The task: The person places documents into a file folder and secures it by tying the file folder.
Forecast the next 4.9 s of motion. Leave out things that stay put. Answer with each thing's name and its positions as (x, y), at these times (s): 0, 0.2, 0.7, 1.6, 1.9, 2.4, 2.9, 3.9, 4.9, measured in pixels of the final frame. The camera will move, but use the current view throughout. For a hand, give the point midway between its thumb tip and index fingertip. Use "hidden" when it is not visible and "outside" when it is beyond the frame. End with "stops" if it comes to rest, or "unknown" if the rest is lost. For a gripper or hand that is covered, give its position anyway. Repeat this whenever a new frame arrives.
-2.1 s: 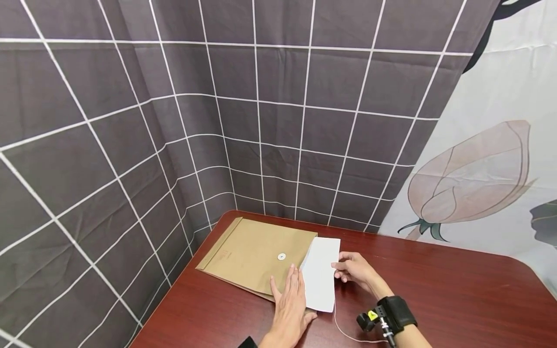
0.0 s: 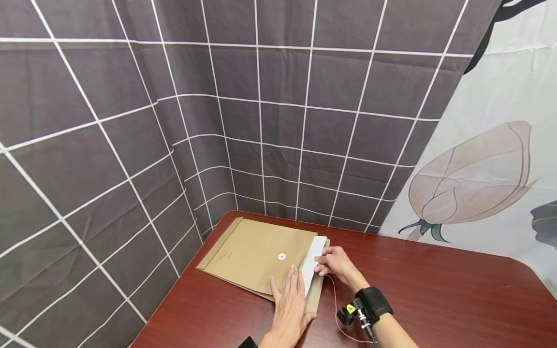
white paper documents: (312, 262) (311, 260) (316, 247) hidden hidden hidden hidden hidden hidden
left hand: (312, 295) (312, 295) (315, 295) (316, 297) (318, 300) (311, 264) (288, 232) (281, 239) (282, 239)
right hand: (321, 261) (318, 260) (313, 260) (311, 264) (323, 259) (335, 264) (323, 309) (313, 321) (307, 315)

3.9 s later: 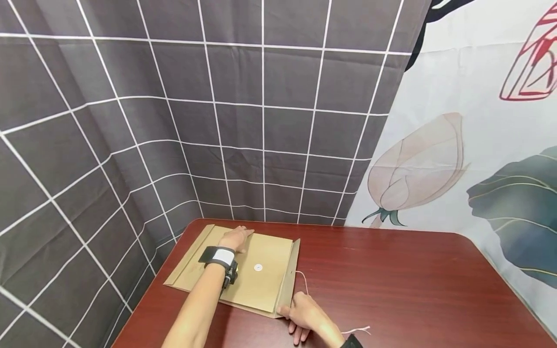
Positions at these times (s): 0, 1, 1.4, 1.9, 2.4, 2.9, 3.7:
brown string-tie file folder: (237, 268) (236, 267) (236, 267) (246, 255) (259, 244) (282, 223) (307, 221)
left hand: (251, 242) (251, 242) (253, 233) (253, 220) (256, 204) (260, 194) (274, 193)
right hand: (287, 322) (280, 318) (282, 315) (298, 293) (327, 253) (354, 216) (376, 187)

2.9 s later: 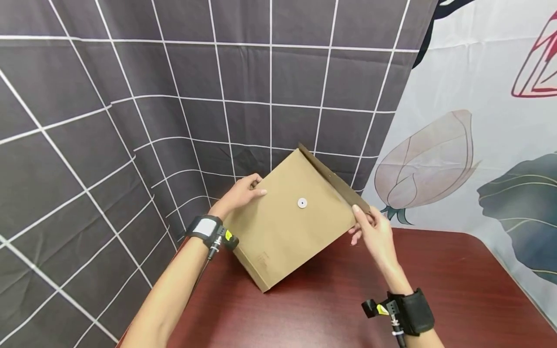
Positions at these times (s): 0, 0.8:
brown string-tie file folder: (288, 218) (312, 216)
left hand: (267, 190) (281, 189)
right hand: (359, 213) (381, 184)

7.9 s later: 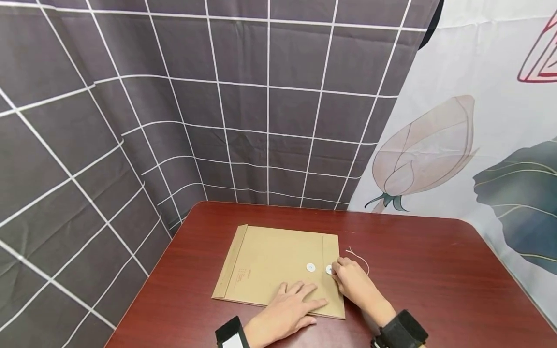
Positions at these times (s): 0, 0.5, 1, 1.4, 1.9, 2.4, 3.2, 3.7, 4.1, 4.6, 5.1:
right hand: (337, 277) (329, 282) (313, 277) (307, 275) (310, 265) (305, 277) (318, 263) (321, 272) (318, 275) (316, 278) (319, 273)

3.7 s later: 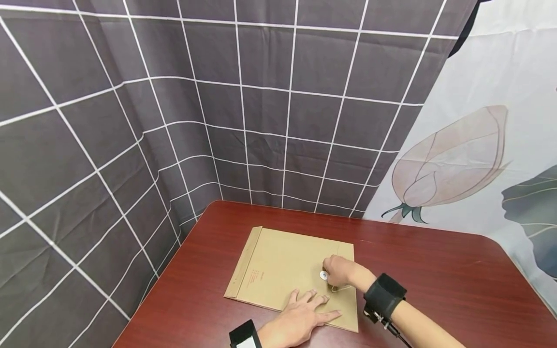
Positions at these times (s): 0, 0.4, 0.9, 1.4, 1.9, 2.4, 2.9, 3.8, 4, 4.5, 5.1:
left hand: (333, 323) (332, 324) (331, 324) (332, 324) (332, 324) (332, 326) (336, 327) (342, 334) stops
right hand: (334, 280) (331, 282) (329, 285) (332, 281) (326, 291) (318, 274) (323, 267) (333, 272) (335, 278) (339, 282) (335, 292)

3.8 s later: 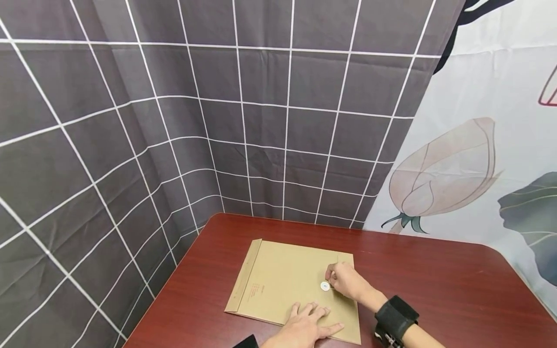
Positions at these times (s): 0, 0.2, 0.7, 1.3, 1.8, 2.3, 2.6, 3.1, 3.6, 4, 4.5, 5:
right hand: (333, 281) (335, 287) (339, 291) (335, 301) (327, 293) (324, 285) (322, 282) (326, 279) (338, 283) (336, 290) (331, 301) (330, 298)

